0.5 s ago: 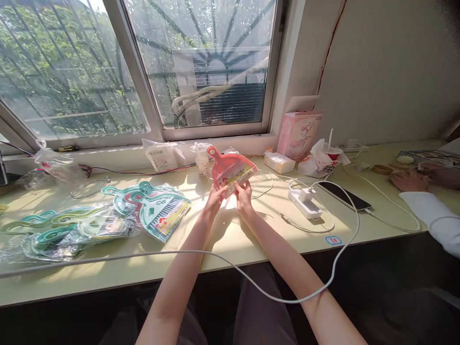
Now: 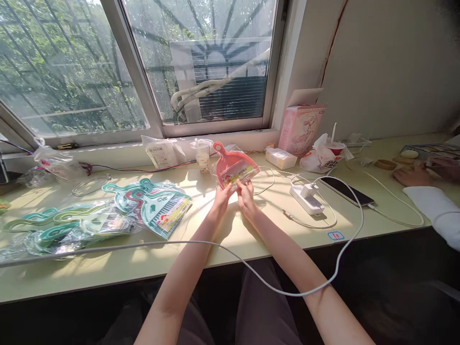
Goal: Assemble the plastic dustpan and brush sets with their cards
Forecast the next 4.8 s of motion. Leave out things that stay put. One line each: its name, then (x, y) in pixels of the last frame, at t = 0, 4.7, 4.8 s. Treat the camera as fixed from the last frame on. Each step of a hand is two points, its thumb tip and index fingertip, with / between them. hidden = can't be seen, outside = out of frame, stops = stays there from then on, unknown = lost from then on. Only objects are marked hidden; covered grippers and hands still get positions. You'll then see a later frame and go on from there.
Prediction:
pink plastic dustpan: (234, 166) (227, 179) (227, 180)
pink hand brush with white bristles: (234, 168) (229, 180) (228, 181)
yellow printed label card: (239, 174) (232, 190) (231, 192)
clear plastic packaging bag: (236, 172) (230, 188) (229, 189)
left hand: (235, 182)/(231, 174) (221, 189)/(219, 182) (219, 194)/(216, 187)

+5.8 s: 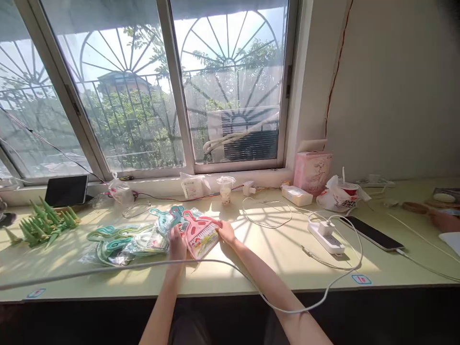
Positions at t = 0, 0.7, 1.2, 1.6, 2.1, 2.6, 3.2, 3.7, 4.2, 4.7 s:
pink plastic dustpan: (199, 233) (185, 221) (187, 212) (203, 226) (203, 226) (203, 226) (203, 229) (218, 223) (237, 207) (235, 208)
pink hand brush with white bristles: (199, 231) (186, 221) (187, 211) (201, 225) (201, 225) (201, 225) (201, 227) (216, 222) (236, 206) (234, 207)
yellow printed label card: (204, 242) (190, 231) (190, 223) (203, 235) (203, 235) (203, 235) (204, 237) (216, 236) (239, 221) (246, 216)
clear plastic packaging bag: (201, 238) (188, 226) (188, 217) (204, 231) (204, 231) (204, 231) (204, 234) (216, 230) (238, 213) (236, 215)
left hand: (183, 234)/(183, 223) (184, 227)/(173, 216) unknown
right hand: (211, 228)/(209, 224) (196, 222)/(198, 216) (202, 216)/(203, 211) (227, 220)/(224, 218) (250, 213)/(253, 215) (244, 220)/(248, 221) (244, 224)/(246, 225) (244, 221)/(247, 222) (238, 223)/(242, 232) (248, 216)/(250, 219)

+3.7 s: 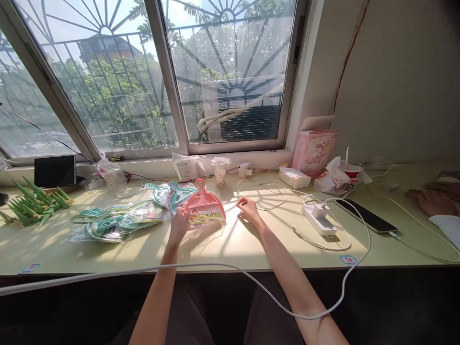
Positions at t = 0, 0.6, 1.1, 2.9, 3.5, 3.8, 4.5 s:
pink plastic dustpan: (204, 204) (225, 188) (223, 189) (228, 188) (229, 189) (227, 193) (235, 201)
pink hand brush with white bristles: (204, 203) (226, 188) (224, 188) hidden (228, 188) (227, 193) (238, 195)
yellow printed label card: (205, 217) (230, 202) (238, 198) (264, 194) stops
clear plastic packaging bag: (204, 211) (228, 195) (226, 196) (193, 201) (127, 218) stops
left hand: (186, 211)/(187, 213) (221, 190)/(219, 193) (215, 193)/(216, 192) (194, 183)/(203, 182) (207, 184)/(215, 185) (220, 189)/(220, 188) (233, 194)/(234, 192)
right hand: (236, 202)/(239, 203) (229, 204)/(233, 212) (240, 197)/(243, 201) (234, 195)/(243, 199) (235, 194)/(244, 199) (247, 190)/(252, 187) (234, 192)/(241, 196)

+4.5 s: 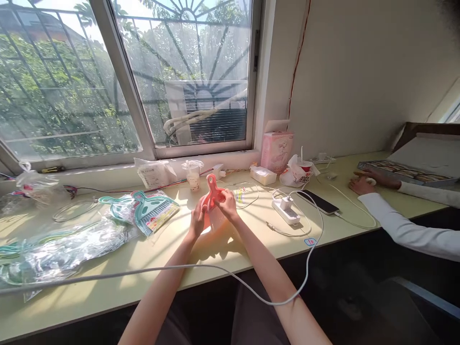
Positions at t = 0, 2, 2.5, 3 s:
pink plastic dustpan: (211, 208) (220, 221) (204, 207) (205, 209)
pink hand brush with white bristles: (214, 201) (247, 204) (248, 207) (209, 211)
left hand: (209, 200)/(209, 198) (205, 209)/(206, 210) (193, 204)/(193, 199) (202, 201)/(203, 197)
right hand: (210, 197)/(217, 200) (250, 203)/(247, 203) (253, 199)/(252, 201) (213, 199)/(212, 198)

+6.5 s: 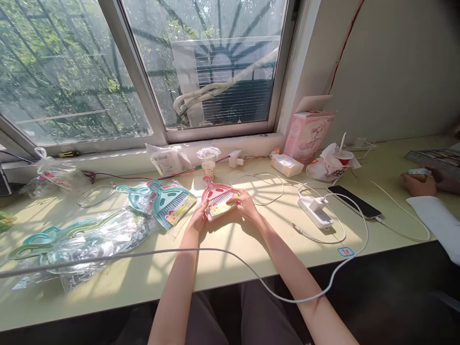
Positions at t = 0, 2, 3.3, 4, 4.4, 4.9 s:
pink plastic dustpan: hidden (224, 194) hidden (234, 197) (235, 201) (232, 205)
pink hand brush with white bristles: hidden (222, 192) hidden (232, 194) (232, 198) (230, 202)
yellow printed label card: (223, 206) (229, 201) hidden (241, 199) (243, 202) (240, 205)
clear plastic packaging bag: (97, 245) (97, 245) (200, 202) (200, 199) stops

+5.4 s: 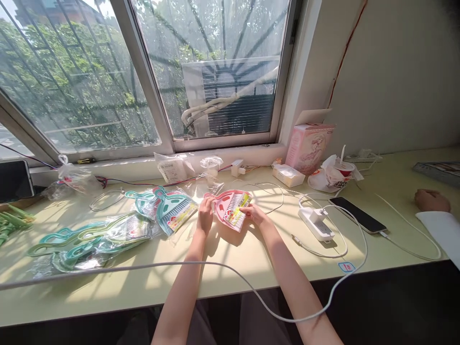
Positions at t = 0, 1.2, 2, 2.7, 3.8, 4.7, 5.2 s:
pink plastic dustpan: (231, 208) (233, 196) (227, 196) (236, 197) (233, 195) (232, 196) (220, 196)
pink hand brush with white bristles: (229, 206) (232, 194) (226, 194) (236, 196) (232, 194) (232, 194) (219, 194)
yellow printed label card: (239, 211) (238, 203) (234, 207) (241, 206) (236, 204) (238, 205) (224, 204)
clear plastic packaging bag: (214, 196) (234, 200) (229, 203) (238, 202) (234, 201) (235, 201) (222, 202)
left hand: (209, 209)/(217, 201) (229, 204)/(228, 196) (222, 208)/(227, 199) (235, 207)/(232, 198) (233, 209)/(232, 200) (234, 212)/(232, 203) (219, 207)/(217, 201)
right hand: (237, 211)/(239, 207) (234, 203)/(236, 203) (232, 201)/(234, 201) (240, 201)/(242, 200) (232, 204)/(237, 202) (235, 202)/(239, 203) (241, 201)/(239, 203)

